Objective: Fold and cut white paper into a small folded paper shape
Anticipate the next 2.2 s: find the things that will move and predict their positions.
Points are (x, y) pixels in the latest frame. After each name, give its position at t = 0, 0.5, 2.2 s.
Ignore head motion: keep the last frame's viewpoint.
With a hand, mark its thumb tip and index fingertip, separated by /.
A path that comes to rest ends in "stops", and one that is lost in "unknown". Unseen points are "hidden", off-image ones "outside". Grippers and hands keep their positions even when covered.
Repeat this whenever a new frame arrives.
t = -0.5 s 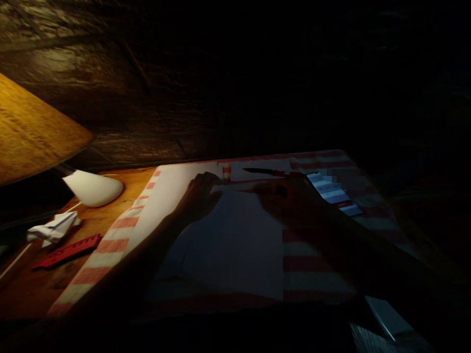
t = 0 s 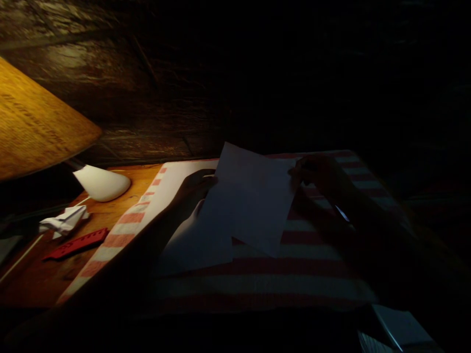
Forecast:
white paper sheet: (249, 199) (251, 185) (247, 194)
right hand: (288, 169)/(294, 175) (277, 180)/(280, 184) (296, 182)/(282, 180)

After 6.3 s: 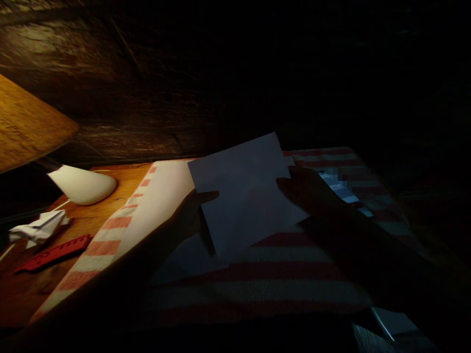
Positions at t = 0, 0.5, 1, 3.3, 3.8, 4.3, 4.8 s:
white paper sheet: (247, 193) (251, 209) (253, 199) (245, 189) (237, 192) (235, 205) (245, 216)
right hand: (275, 181)/(275, 177) (282, 179)/(282, 177) (285, 175)/(288, 179) (274, 186)/(278, 169) (266, 206)/(264, 197) (247, 215)/(246, 211) (249, 207)/(249, 214)

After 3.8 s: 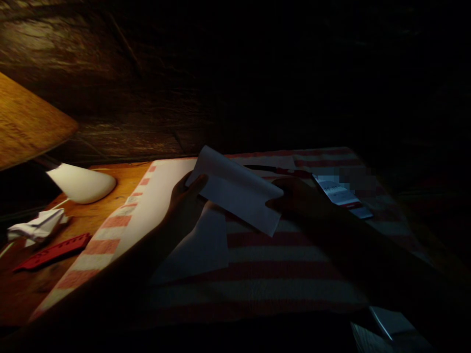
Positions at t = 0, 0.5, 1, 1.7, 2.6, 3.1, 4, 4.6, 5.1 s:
white paper sheet: (237, 191) (235, 205) (245, 215) (245, 212) stops
left hand: (210, 175)/(210, 174) (233, 198)/(231, 195) (242, 209)/(245, 202) (242, 205)/(243, 205) stops
right hand: (266, 206)/(264, 196) (247, 215)/(246, 211) (249, 206)/(249, 213) (250, 206)/(248, 210) (251, 200)/(253, 211) (251, 200)/(252, 210) (252, 199)/(254, 210) (253, 200)/(255, 211) (253, 200)/(258, 211)

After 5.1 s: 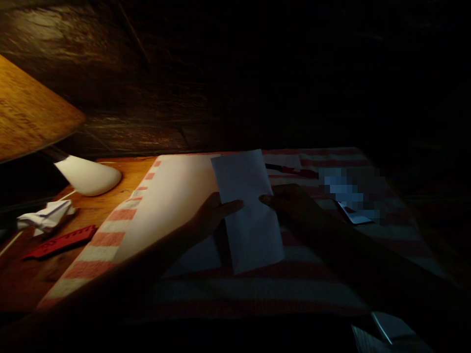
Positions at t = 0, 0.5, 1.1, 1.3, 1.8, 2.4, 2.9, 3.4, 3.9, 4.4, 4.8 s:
white paper sheet: (248, 209) (254, 197) (254, 198) (254, 198) (254, 198) (253, 199) (255, 200) (260, 218) (272, 250) (268, 240) (250, 224)
left hand: (246, 202)/(246, 200) (245, 199)/(240, 211) (243, 198)/(231, 215) (243, 198)/(224, 215) (243, 196)/(228, 214) (243, 197)/(232, 215) (243, 200)/(224, 217) (203, 164)/(216, 166) (269, 213)/(267, 217) (267, 204)/(259, 208) (249, 194)/(241, 197)
right hand: (259, 198)/(263, 209) (264, 190)/(268, 199) (266, 190)/(267, 199) (266, 190)/(267, 199) (266, 191)/(267, 199) (266, 191)/(268, 201) (266, 191)/(268, 201) (266, 199)/(270, 208) (265, 223)/(276, 226) (264, 215)/(284, 219) (274, 207)/(288, 219)

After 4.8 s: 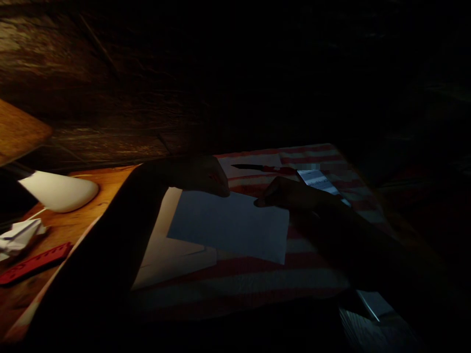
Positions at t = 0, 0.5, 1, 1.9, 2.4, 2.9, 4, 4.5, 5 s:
white paper sheet: (232, 225) (224, 217) (229, 204) (240, 158) (233, 175) (233, 212) (236, 211) (243, 199) (246, 176)
left hand: (229, 195)/(222, 199) (217, 188)/(215, 188) (219, 171)/(216, 171) (235, 134)/(232, 134) (207, 125)/(216, 128) (239, 182)/(237, 185) (247, 182)/(243, 186) (240, 177)/(236, 178) (220, 151)/(215, 152)
right hand: (253, 206)/(268, 216) (259, 208)/(263, 217) (256, 206)/(259, 207) (252, 189)/(254, 174) (255, 203)/(250, 186) (257, 223)/(247, 208) (258, 173)/(274, 184) (266, 166)/(280, 176) (280, 155)/(290, 166)

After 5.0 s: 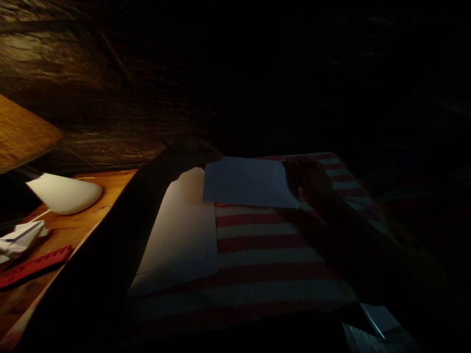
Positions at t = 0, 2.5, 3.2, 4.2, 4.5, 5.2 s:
white paper sheet: (249, 182) (243, 223) (248, 187) (244, 206) (242, 206) (236, 226)
left hand: (225, 157)/(219, 158) (241, 170)/(236, 171) (244, 188)/(242, 179) (229, 196)/(232, 188) (235, 198)/(232, 190) (217, 191)/(227, 187)
right hand: (283, 162)/(293, 174) (252, 208)/(268, 211) (261, 185)/(262, 181) (268, 193)/(261, 195) (264, 189)/(260, 183) (252, 225)/(254, 224)

